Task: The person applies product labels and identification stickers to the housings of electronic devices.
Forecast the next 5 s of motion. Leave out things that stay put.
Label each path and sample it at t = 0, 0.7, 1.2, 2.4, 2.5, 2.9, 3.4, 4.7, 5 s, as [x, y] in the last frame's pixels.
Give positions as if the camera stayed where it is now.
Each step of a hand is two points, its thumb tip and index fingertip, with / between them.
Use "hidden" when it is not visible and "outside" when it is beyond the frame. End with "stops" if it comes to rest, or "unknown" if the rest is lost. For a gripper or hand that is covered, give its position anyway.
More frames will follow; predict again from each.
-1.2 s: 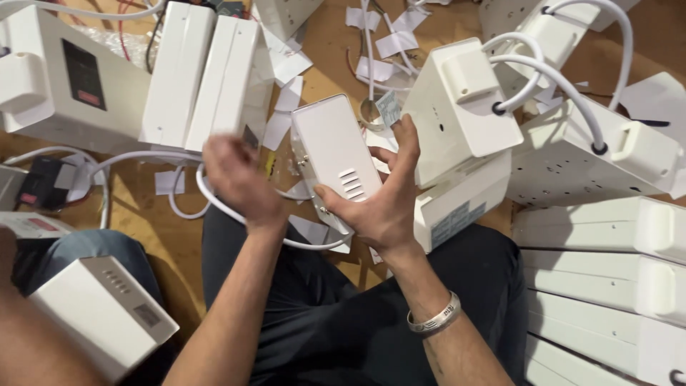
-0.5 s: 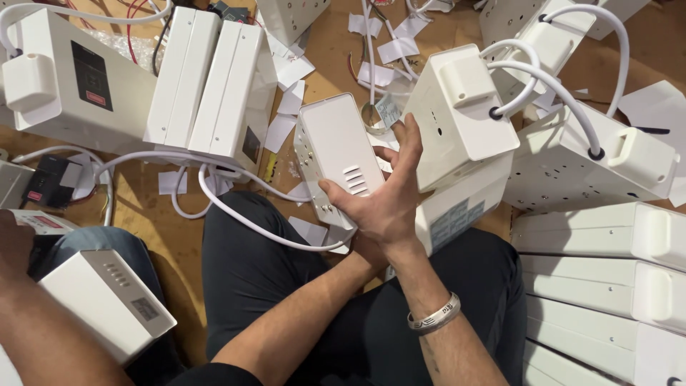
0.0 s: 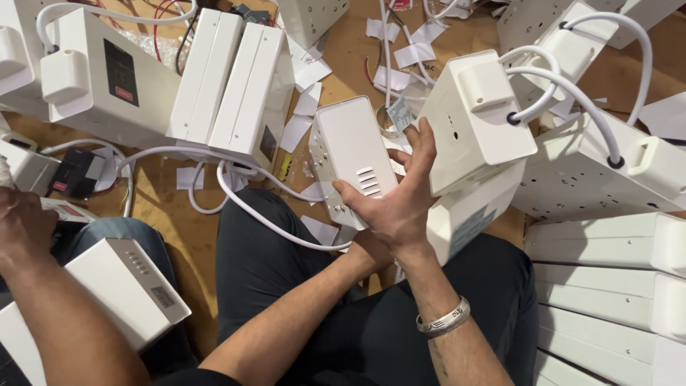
white vented device housing: [350, 162] [351, 161] [358, 171] [353, 172] [353, 169] [352, 168] [351, 170] [361, 186] [372, 199]
orange L-shaped template card: hidden hidden [359, 123] [339, 121] [337, 119] [339, 117] [338, 117] [350, 135] [363, 150]
small silver printed sticker: [400, 114] [397, 115] [399, 116] [378, 95] [376, 95] [375, 99] [371, 98] [377, 156] [375, 167]
left hand: [423, 238]/[420, 200] [420, 232]/[419, 200] [340, 126]/[344, 115] [325, 111]/[330, 100] [325, 113]/[328, 99] [335, 121]/[333, 104] [340, 113]/[335, 108] [351, 130]/[351, 119] [364, 146]/[367, 130]
right hand: [339, 185]/[425, 122] [339, 185]/[423, 123] [339, 186]/[425, 120] [358, 123]/[409, 89] [354, 120]/[404, 88] [357, 118]/[400, 95] [357, 120]/[398, 95] [391, 153]/[405, 128] [389, 164]/[416, 127]

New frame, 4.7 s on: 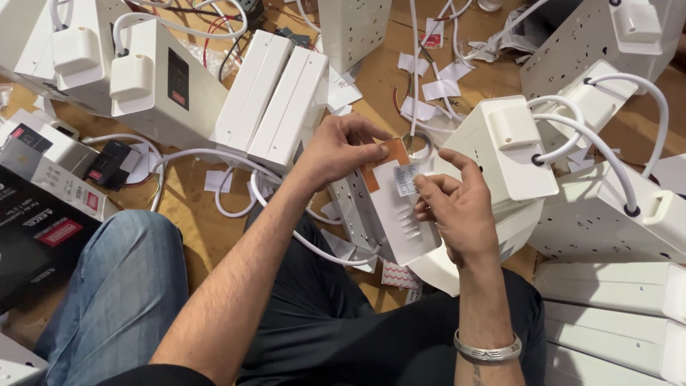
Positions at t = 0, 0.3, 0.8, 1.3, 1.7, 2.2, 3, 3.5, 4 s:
white vented device housing: [388, 206] [398, 219] [400, 222] stops
orange L-shaped template card: [383, 157] [395, 172] [398, 175] [399, 176] [400, 175] [400, 172] [403, 175] stops
small silver printed sticker: [406, 179] [404, 190] [405, 197] [404, 197] [406, 196] [430, 196] [407, 197] stops
left hand: [385, 152]/[385, 142] [397, 169]/[400, 154] [401, 173]/[405, 157] [402, 174]/[407, 159] [403, 172]/[407, 157] [402, 171]/[407, 156] [406, 174]/[411, 158] stops
right hand: [421, 178]/[436, 156] [419, 188]/[446, 156] [419, 195]/[447, 163] [418, 197]/[450, 164] [421, 196]/[449, 163] [446, 199]/[481, 165] [425, 197]/[456, 168] stops

